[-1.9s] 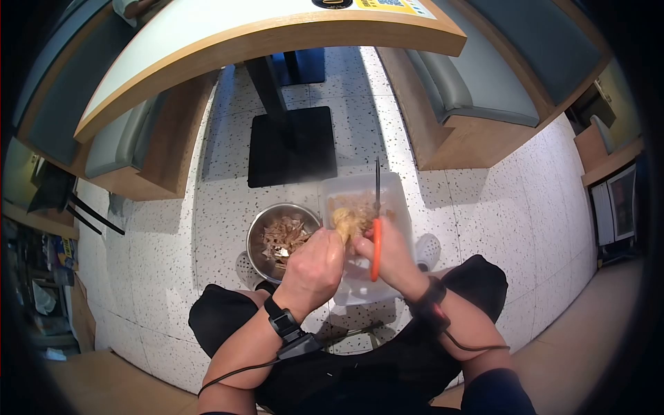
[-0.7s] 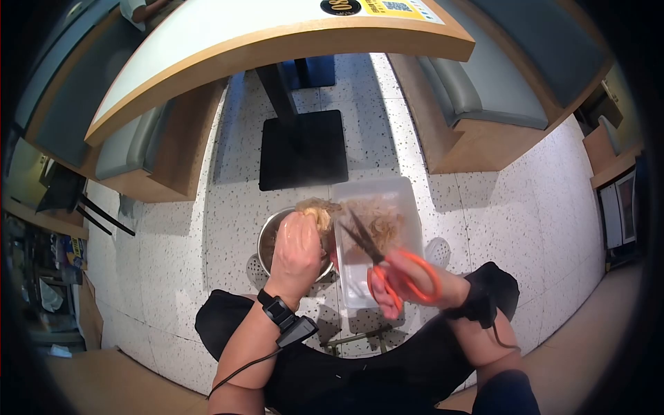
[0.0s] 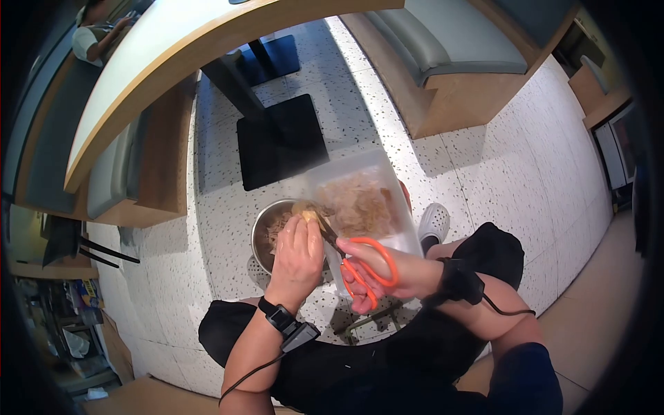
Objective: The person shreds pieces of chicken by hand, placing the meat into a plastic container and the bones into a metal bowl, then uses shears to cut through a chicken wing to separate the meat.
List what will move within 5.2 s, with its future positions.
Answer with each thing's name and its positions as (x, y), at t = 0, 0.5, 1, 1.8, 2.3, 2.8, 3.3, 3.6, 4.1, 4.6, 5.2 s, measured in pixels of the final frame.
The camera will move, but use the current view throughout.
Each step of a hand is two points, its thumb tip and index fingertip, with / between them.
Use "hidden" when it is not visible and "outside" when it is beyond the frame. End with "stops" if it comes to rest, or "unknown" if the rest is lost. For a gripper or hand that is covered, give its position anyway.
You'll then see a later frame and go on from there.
orange-handled kitchen shears: (348, 255) (348, 252) (350, 267) (336, 250) (334, 250) (329, 244) (333, 251) (381, 226) (358, 247) hidden hidden
cooked chicken wing: (307, 215) (309, 215) (299, 218) (307, 213) (305, 215) (309, 220) (303, 229) (272, 220) (292, 223) (321, 221) (330, 246)
left hand: (314, 243)/(311, 218) (315, 244)/(314, 221) (293, 240)/(290, 226) (316, 233)/(311, 219) (311, 238)/(305, 219) (313, 243)/(311, 227) (297, 224)/(292, 218) (262, 221)/(257, 216) (278, 223)/(274, 217) (309, 225)/(309, 220) (329, 254)/(340, 249)
right hand: (343, 237)/(351, 281) (342, 240)/(355, 275) (334, 277)/(370, 296) (324, 245)/(336, 278) (326, 241)/(346, 278) (325, 233)/(341, 272) (325, 245)/(346, 276) (377, 234)/(401, 235) (369, 256)/(377, 253) (325, 230)/(344, 200) (333, 253)/(336, 217)

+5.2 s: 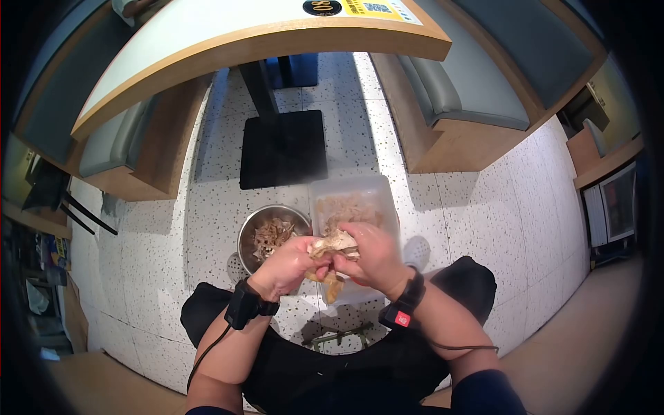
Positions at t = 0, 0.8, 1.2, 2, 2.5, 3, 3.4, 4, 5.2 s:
cooked chicken wing: (332, 251) (335, 245) (338, 236) (339, 239) (339, 237) (340, 236) (336, 228) (327, 225) (336, 237)
left hand: (329, 258)/(340, 256) (336, 252)/(346, 244) (342, 252)/(351, 243) (332, 245)/(339, 239) (331, 252)/(339, 246) (333, 251)/(341, 246) (328, 243)/(328, 236) (327, 234)/(315, 228) (332, 237)/(322, 231)
right hand: (333, 258)/(343, 225) (330, 250)/(344, 207) (331, 241)/(349, 213) (338, 240)/(352, 226) (337, 238)/(352, 231) (350, 230)/(355, 231) (344, 230)/(346, 223) (338, 241)/(345, 212) (358, 215)/(342, 220)

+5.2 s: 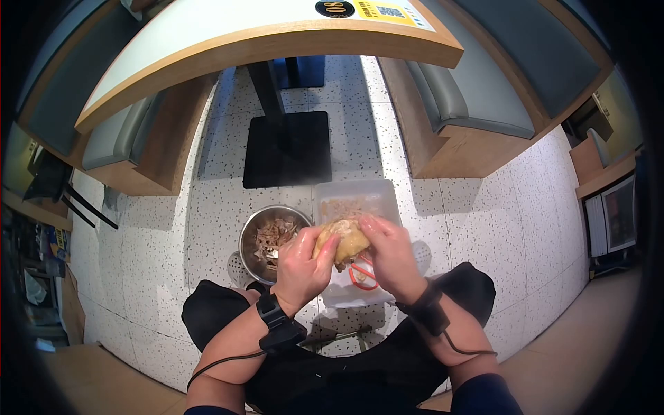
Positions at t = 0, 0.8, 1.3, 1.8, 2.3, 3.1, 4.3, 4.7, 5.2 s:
cooked chicken wing: (341, 241) (345, 237) (340, 240) (327, 261) (331, 257) (330, 242) (332, 229) stops
left hand: (337, 240)/(327, 234) (338, 240)/(328, 233) (339, 246)/(338, 236) (323, 258)/(332, 259) (321, 260)/(335, 254) (328, 247)/(334, 237) (331, 241)/(325, 228) (331, 244)/(329, 225) (331, 246)/(330, 225)
right hand: (363, 219)/(347, 224) (366, 211)/(351, 219) (358, 224)/(362, 203) (365, 268)/(345, 249) (354, 269)/(356, 252) (349, 240)/(361, 236) (350, 221)/(359, 232) (355, 215)/(360, 232) (357, 213)/(359, 238)

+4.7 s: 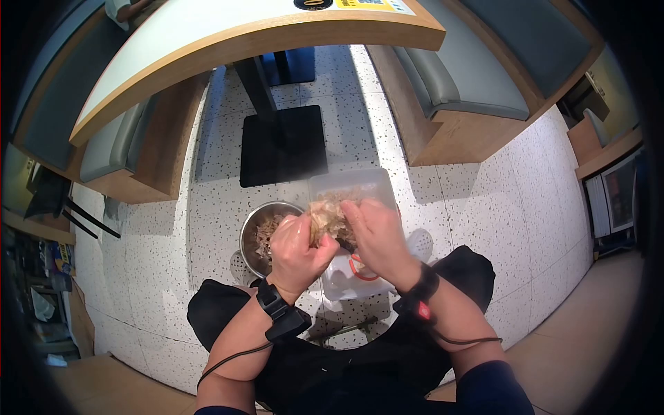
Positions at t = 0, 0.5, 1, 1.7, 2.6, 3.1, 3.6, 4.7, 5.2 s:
cooked chicken wing: (326, 221) (327, 223) (330, 224) (331, 222) (320, 242) (322, 254) (336, 241) (315, 252) (316, 260)
left hand: (325, 235)/(322, 217) (326, 238)/(323, 216) (339, 242)/(320, 224) (325, 232)/(320, 211) (307, 231)/(312, 236) (319, 243)/(330, 244) (333, 259)/(332, 240) (310, 247)/(325, 233) (310, 249)/(328, 243)
right hand: (347, 205)/(354, 222) (349, 202)/(354, 228) (350, 202)/(341, 231) (352, 202)/(343, 222) (353, 248)/(345, 228) (347, 255)/(342, 243) (354, 219)/(361, 230) (354, 249)/(327, 231) (358, 249)/(329, 241)

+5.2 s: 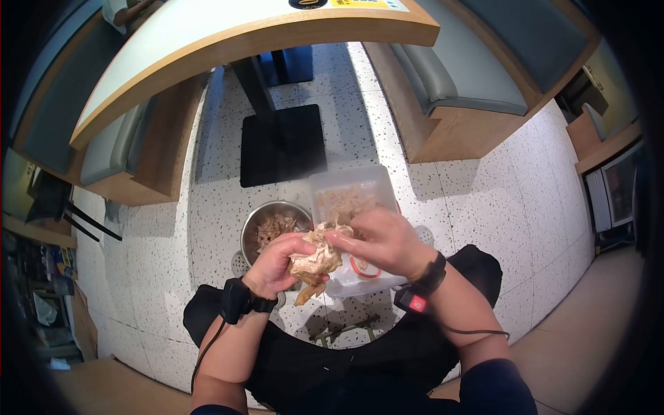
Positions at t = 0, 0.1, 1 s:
cooked chicken wing: (316, 256) (316, 257) (339, 237)
left hand: (310, 246)/(328, 240) (310, 247)/(327, 241) (327, 253)/(335, 236)
right hand: (358, 245)/(328, 237) (355, 245)/(334, 234) (349, 223)/(347, 236)

